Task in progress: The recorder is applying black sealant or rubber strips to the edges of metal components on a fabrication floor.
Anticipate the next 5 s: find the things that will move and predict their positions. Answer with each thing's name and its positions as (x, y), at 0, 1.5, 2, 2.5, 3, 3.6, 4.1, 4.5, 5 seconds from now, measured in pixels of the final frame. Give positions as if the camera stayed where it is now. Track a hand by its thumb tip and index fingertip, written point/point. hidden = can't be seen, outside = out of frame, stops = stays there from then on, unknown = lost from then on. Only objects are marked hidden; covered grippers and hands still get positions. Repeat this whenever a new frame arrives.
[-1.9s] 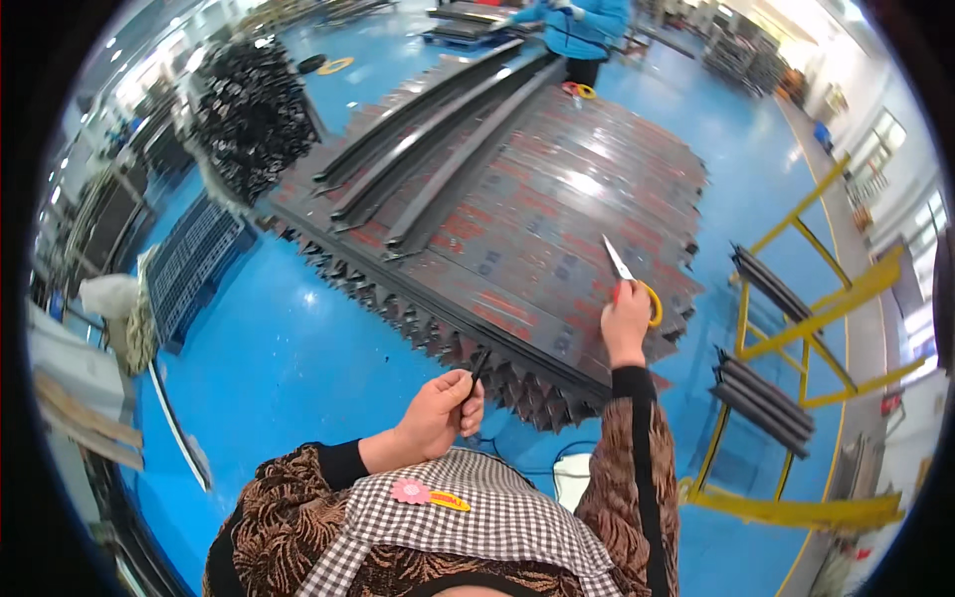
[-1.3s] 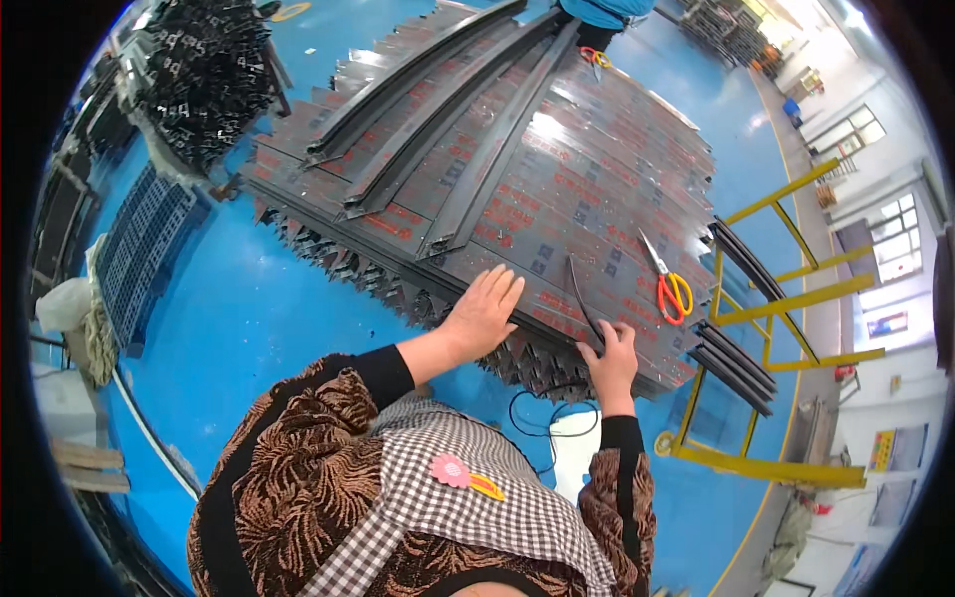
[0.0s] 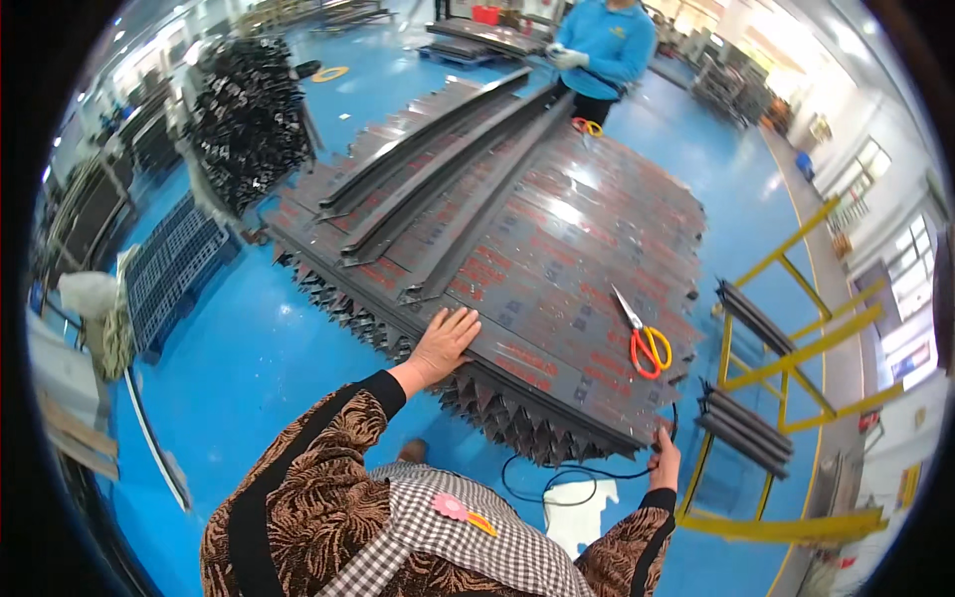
black rubber sealing strip: (667, 440) (670, 447) (552, 425) (517, 415) (521, 424) (509, 441) (483, 460) (484, 469) (482, 477)
long grey metal profile: (440, 337) (455, 339) (450, 327) (423, 329) (420, 333) (416, 331) (405, 337) (390, 337) (382, 356)
long grey metal profile: (449, 327) (462, 329) (456, 317) (432, 319) (428, 322) (423, 322) (411, 327) (393, 330) (384, 348)
right hand: (667, 432)/(659, 441) (662, 445)/(659, 449) (563, 416)/(576, 392) (549, 415)/(569, 370) (552, 416)/(565, 379) (531, 442)/(552, 405) (510, 462)/(532, 429) (506, 475)/(535, 440) (512, 483)/(536, 445)

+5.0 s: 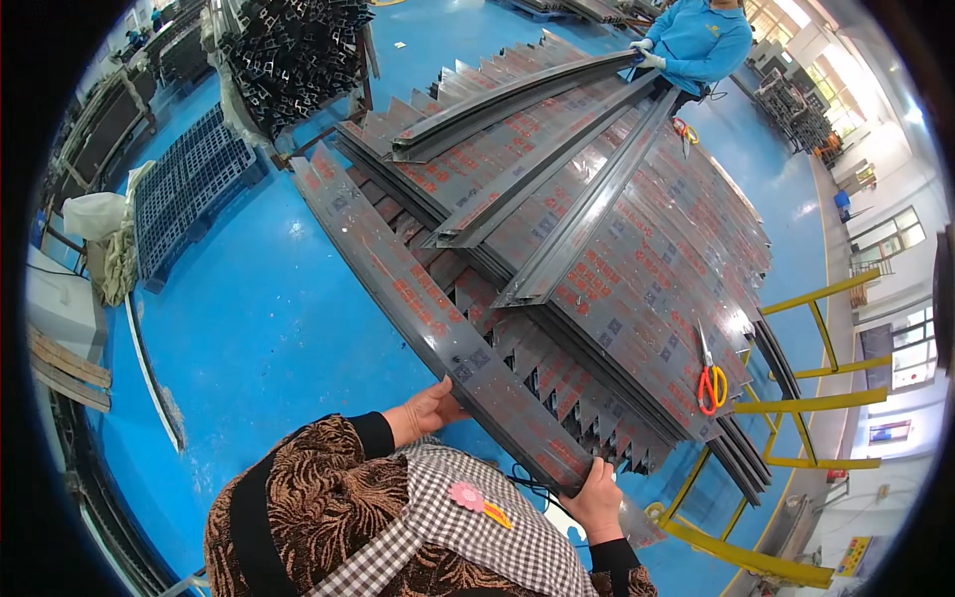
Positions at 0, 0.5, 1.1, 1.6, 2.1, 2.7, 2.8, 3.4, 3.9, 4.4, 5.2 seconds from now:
black rubber sealing strip: (537, 485) (547, 524) (601, 558) (652, 403) (681, 374) (660, 398) (669, 393) (626, 492) (580, 500) (518, 506) (579, 533)
long grey metal profile: (454, 352) (465, 380) (688, 400) (695, 319) (684, 300) (648, 309) (648, 298) (660, 327) stops
long grey metal profile: (463, 348) (481, 376) (710, 408) (710, 332) (689, 319) (685, 350) (689, 350) (683, 370) stops
left hand: (448, 379)/(469, 383) (464, 413)/(482, 406) (677, 393)/(672, 401) (694, 301)/(684, 307) (699, 275)/(692, 262) (658, 278)/(653, 265) (651, 273)/(644, 264) (565, 428)/(563, 421) (591, 479)/(587, 480) (572, 484)/(573, 487) (605, 510)/(610, 513)
right hand: (564, 493)/(596, 462) (573, 533)/(612, 504) (607, 561)/(652, 556) (652, 426)/(672, 439) (665, 370)/(659, 394) (645, 412)/(632, 421) (650, 415)/(637, 420) (614, 520)/(603, 514) (561, 525)/(563, 519) (467, 537)/(472, 542) (510, 545)/(525, 536)

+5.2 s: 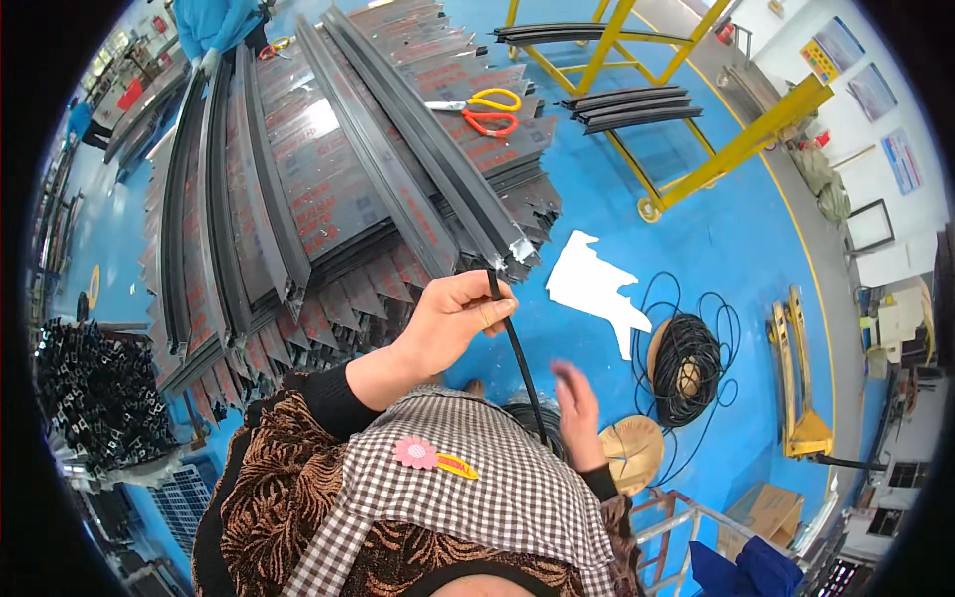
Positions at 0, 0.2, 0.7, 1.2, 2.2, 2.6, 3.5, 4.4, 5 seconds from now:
black rubber sealing strip: (518, 351) (508, 320) (493, 353) (469, 327) (460, 318) (460, 314) (457, 309) (455, 320) (464, 321)
long grey metal profile: (380, 157) (380, 157) (382, 165) (389, 171) (387, 172) (390, 174) (391, 175) (380, 154) (396, 177)
left hand: (504, 311)/(512, 307) (516, 325)/(523, 319) (402, 221)/(422, 190) (406, 209)/(427, 183) (406, 212)/(426, 183) (409, 213)/(429, 186) (412, 213)/(427, 191) (419, 223)/(432, 198) (409, 216)/(428, 191)
right hand: (556, 394)/(556, 375) (524, 346)/(514, 321) (501, 368)/(499, 358) (478, 349)/(480, 342) (469, 336)/(470, 330) (480, 344)/(476, 345) (479, 343)/(475, 346) (480, 348)/(477, 347) (491, 347)/(491, 346)

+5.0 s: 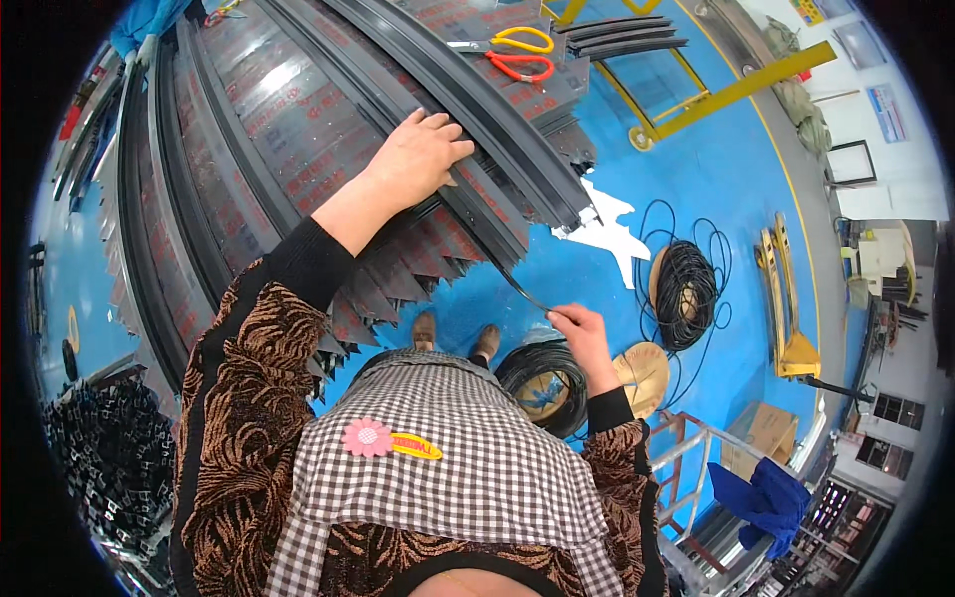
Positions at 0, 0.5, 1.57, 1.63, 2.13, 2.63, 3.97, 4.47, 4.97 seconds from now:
black rubber sealing strip: (521, 290) (507, 275) (517, 302) (526, 333) (661, 362) (549, 310) (509, 275) (522, 284) (515, 275)
long grey metal profile: (410, 131) (411, 129) (412, 129) (416, 128) (411, 125) (394, 119) (413, 132) (424, 137) (422, 138)
left hand: (439, 178)/(461, 147) (447, 175)/(463, 147) (437, 206)/(469, 143) (436, 205)/(468, 144) (423, 192)/(461, 134) (425, 200)/(458, 135) (447, 205)/(466, 142) (454, 204)/(468, 142) (456, 201)/(470, 140)
right hand: (543, 309)/(541, 307) (524, 298)/(518, 296) (569, 409)/(573, 411) (586, 475)/(592, 474) (845, 545)/(842, 552) (671, 323)/(672, 309) (518, 288)/(512, 292) (532, 296)/(524, 295) (527, 292)/(524, 283)

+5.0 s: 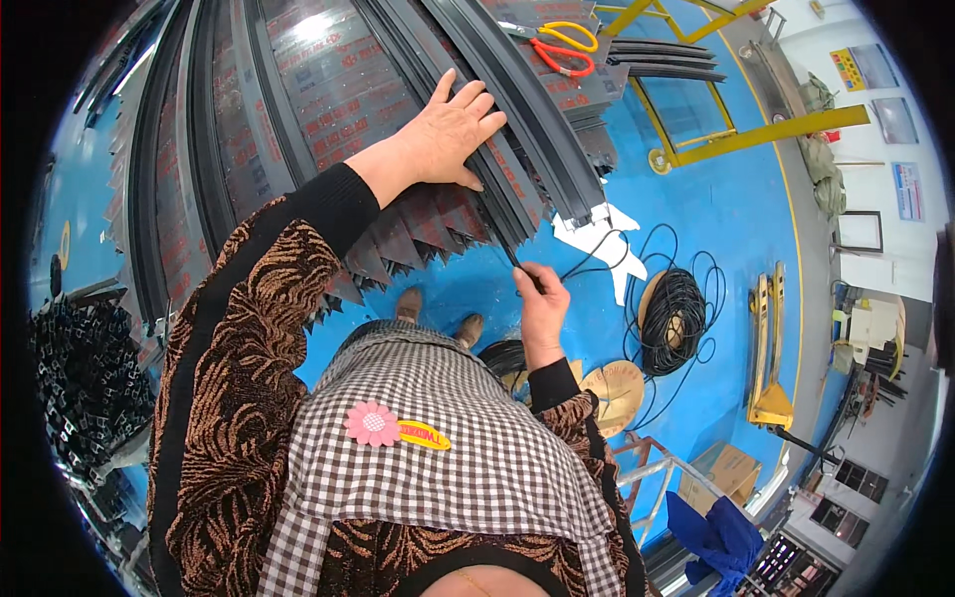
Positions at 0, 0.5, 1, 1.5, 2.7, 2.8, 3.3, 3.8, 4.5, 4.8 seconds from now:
long grey metal profile: (451, 107) (423, 77) (445, 95) (450, 99) (438, 81) (444, 94) (445, 103) (434, 79) (406, 47) (405, 44)

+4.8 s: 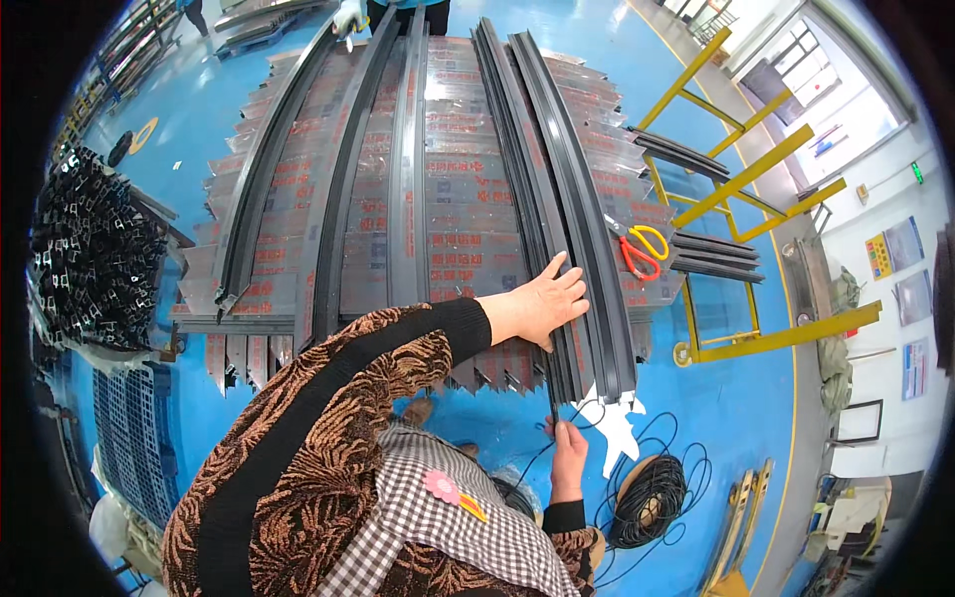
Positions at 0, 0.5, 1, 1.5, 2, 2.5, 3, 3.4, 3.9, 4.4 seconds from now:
scissors with red and yellow handles: (633, 243) (633, 243) (633, 243) (633, 243) (633, 243) (633, 243) (631, 238) (715, 407) (503, 502) (511, 469)
black rubber sealing strip: (555, 415) (552, 418) (554, 415) (554, 413) (557, 413) (556, 423) (556, 423) (556, 423) (535, 420) (533, 412)
long grey metal profile: (537, 209) (546, 263) (549, 268) (536, 213) (534, 202) (541, 204) (547, 245) (562, 266) stops
left hand: (546, 343)/(577, 305) (539, 334)/(573, 300) (540, 334)/(576, 299) (548, 343)/(578, 307) (554, 338)/(583, 305) (562, 334)/(584, 310) (526, 340)/(574, 304) (590, 374)/(616, 354) (543, 422)/(543, 423) (533, 422)/(549, 432)
right hand: (555, 427)/(550, 424) (551, 434)/(548, 427) (554, 434)/(549, 431) (559, 430)/(553, 427) (564, 429)/(561, 422) (683, 406)/(677, 407) (629, 256)/(631, 232) (670, 416)/(692, 397) (484, 513)/(497, 494) (490, 475)/(504, 456)

